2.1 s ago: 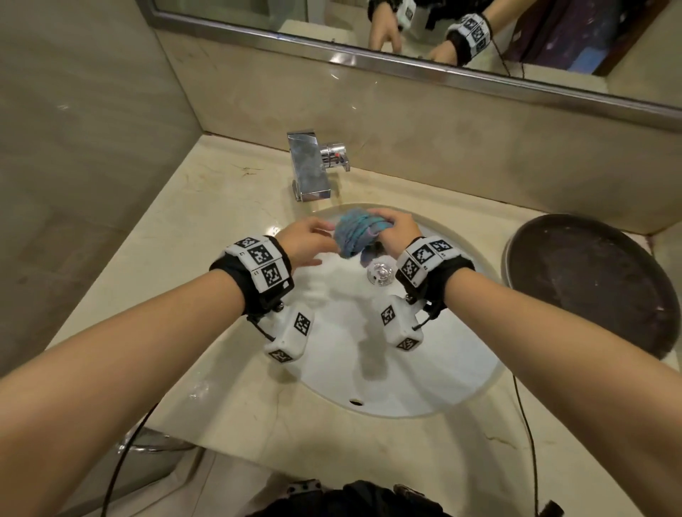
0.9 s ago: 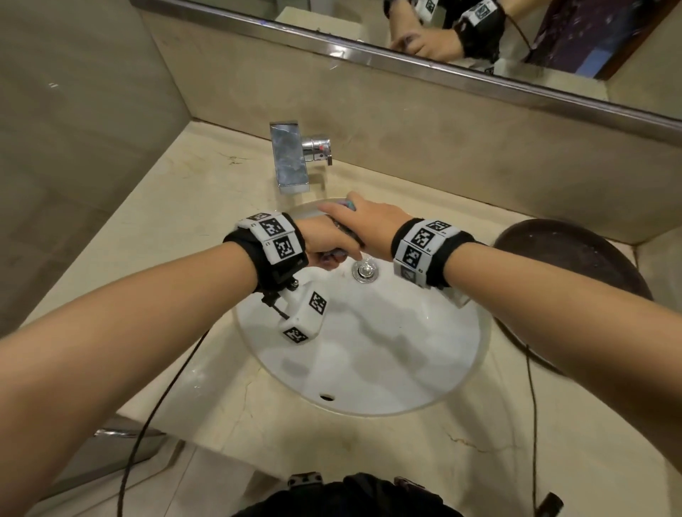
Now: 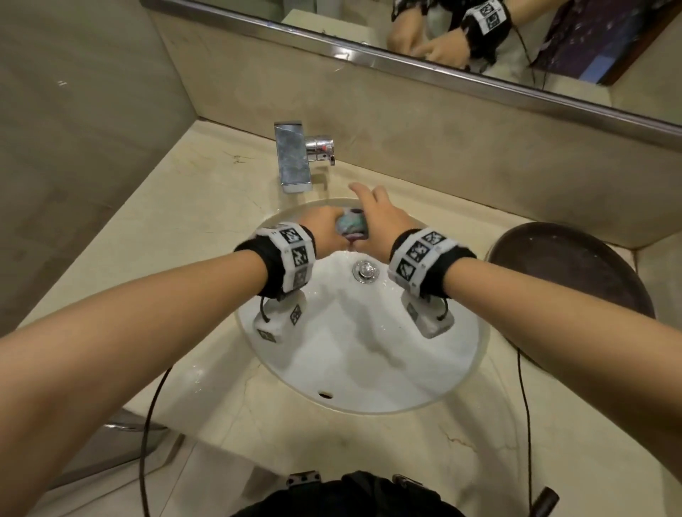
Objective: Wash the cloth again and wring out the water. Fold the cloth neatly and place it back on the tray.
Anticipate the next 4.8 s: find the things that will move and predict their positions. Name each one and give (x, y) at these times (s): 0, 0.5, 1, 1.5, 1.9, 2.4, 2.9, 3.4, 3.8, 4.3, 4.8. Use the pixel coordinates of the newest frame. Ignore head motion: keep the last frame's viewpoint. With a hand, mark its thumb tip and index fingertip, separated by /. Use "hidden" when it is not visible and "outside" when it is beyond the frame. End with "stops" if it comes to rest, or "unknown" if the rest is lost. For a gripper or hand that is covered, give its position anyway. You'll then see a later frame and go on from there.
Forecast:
blue and pink striped cloth: (352, 224) (354, 236) (358, 246) (356, 227) (358, 226) (360, 226) (346, 201) (239, 218) (158, 226) (128, 209) (124, 237)
left hand: (355, 244)/(354, 230) (353, 247)/(346, 243) (355, 237)/(356, 223) (362, 238)/(362, 240) (350, 224)/(348, 223) (353, 223)/(353, 209) (338, 223)/(339, 187) (249, 191)/(245, 204) (110, 244)/(107, 229) (117, 223)/(106, 206) (72, 190)/(56, 183)
right hand: (350, 246)/(351, 192) (357, 253)/(363, 241) (357, 268)/(367, 262) (361, 236)/(347, 198) (362, 234)/(364, 235) (351, 246)/(358, 244) (355, 212)/(357, 194) (257, 220)/(261, 215) (206, 209)/(184, 209) (142, 190)/(141, 182) (106, 216)/(105, 219)

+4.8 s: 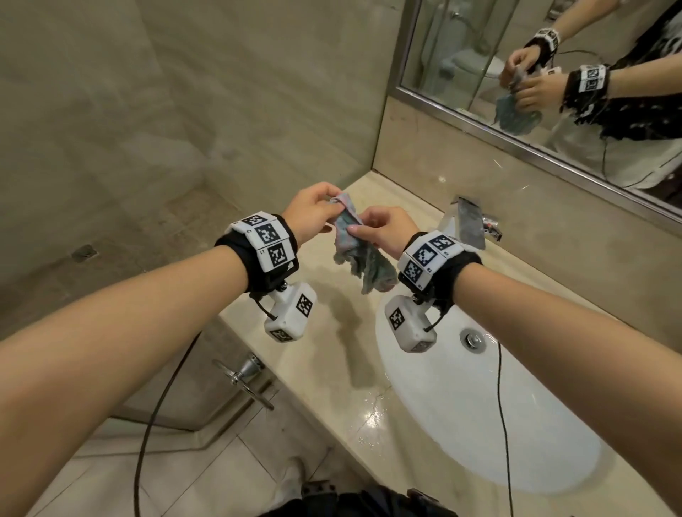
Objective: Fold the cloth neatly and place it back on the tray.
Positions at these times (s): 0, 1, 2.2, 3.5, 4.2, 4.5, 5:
blue and pink striped cloth: (358, 247) (320, 229) (340, 189) (324, 290) (324, 284) (326, 283) (327, 292)
left hand: (341, 206)/(346, 200) (351, 197)/(344, 195) (287, 171)/(284, 162) (299, 249)/(287, 268) (283, 239)/(277, 230) (306, 317)/(301, 303) (278, 346)/(285, 333)
right hand: (348, 229)/(353, 231) (344, 210)/(348, 192) (411, 162)/(401, 165) (325, 299)/(325, 262) (327, 287)/(328, 264) (349, 295)/(364, 289) (380, 331)/(378, 322)

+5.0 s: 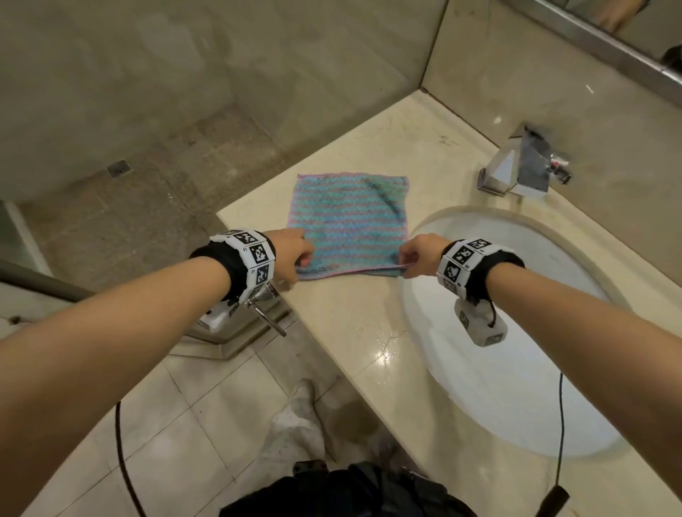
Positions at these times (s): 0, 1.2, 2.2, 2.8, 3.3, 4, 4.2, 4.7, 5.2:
blue and pink striped cloth: (350, 225) (351, 206) (353, 205) (356, 204) (316, 192) (306, 197) (305, 198) (317, 204) (319, 226)
left hand: (292, 275)/(300, 262) (296, 168)/(305, 171) (314, 225)/(319, 197) (337, 215)/(345, 197) (287, 183)/(295, 185) (282, 212)/(276, 193) (272, 197)/(270, 186) (315, 221)/(315, 187) (312, 249)/(308, 209)
right hand: (403, 273)/(401, 264) (409, 182)/(412, 185) (407, 225)/(414, 219) (403, 200)/(408, 202) (307, 185)/(304, 189) (289, 210)/(299, 179) (285, 218)/(296, 182) (319, 230)/(336, 198) (316, 266)/(331, 230)

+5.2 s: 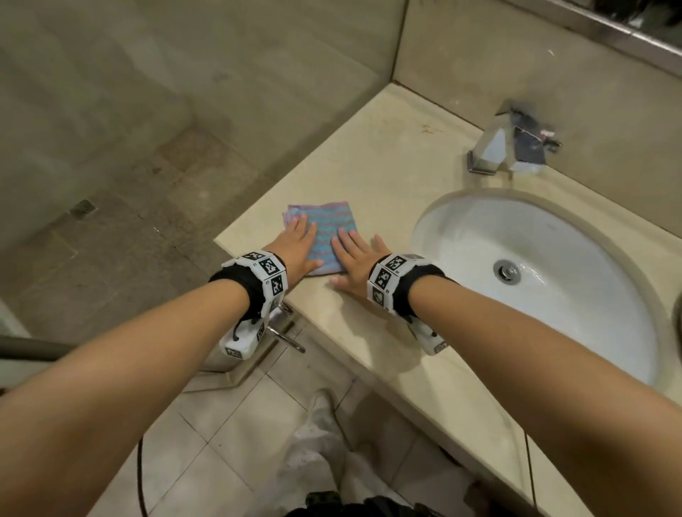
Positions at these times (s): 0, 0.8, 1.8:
blue and pink striped cloth: (323, 235) (482, 309) outside
left hand: (320, 259)/(307, 219) (509, 289)/(484, 298) outside
right hand: (328, 275)/(335, 236) (510, 270)/(491, 275) outside

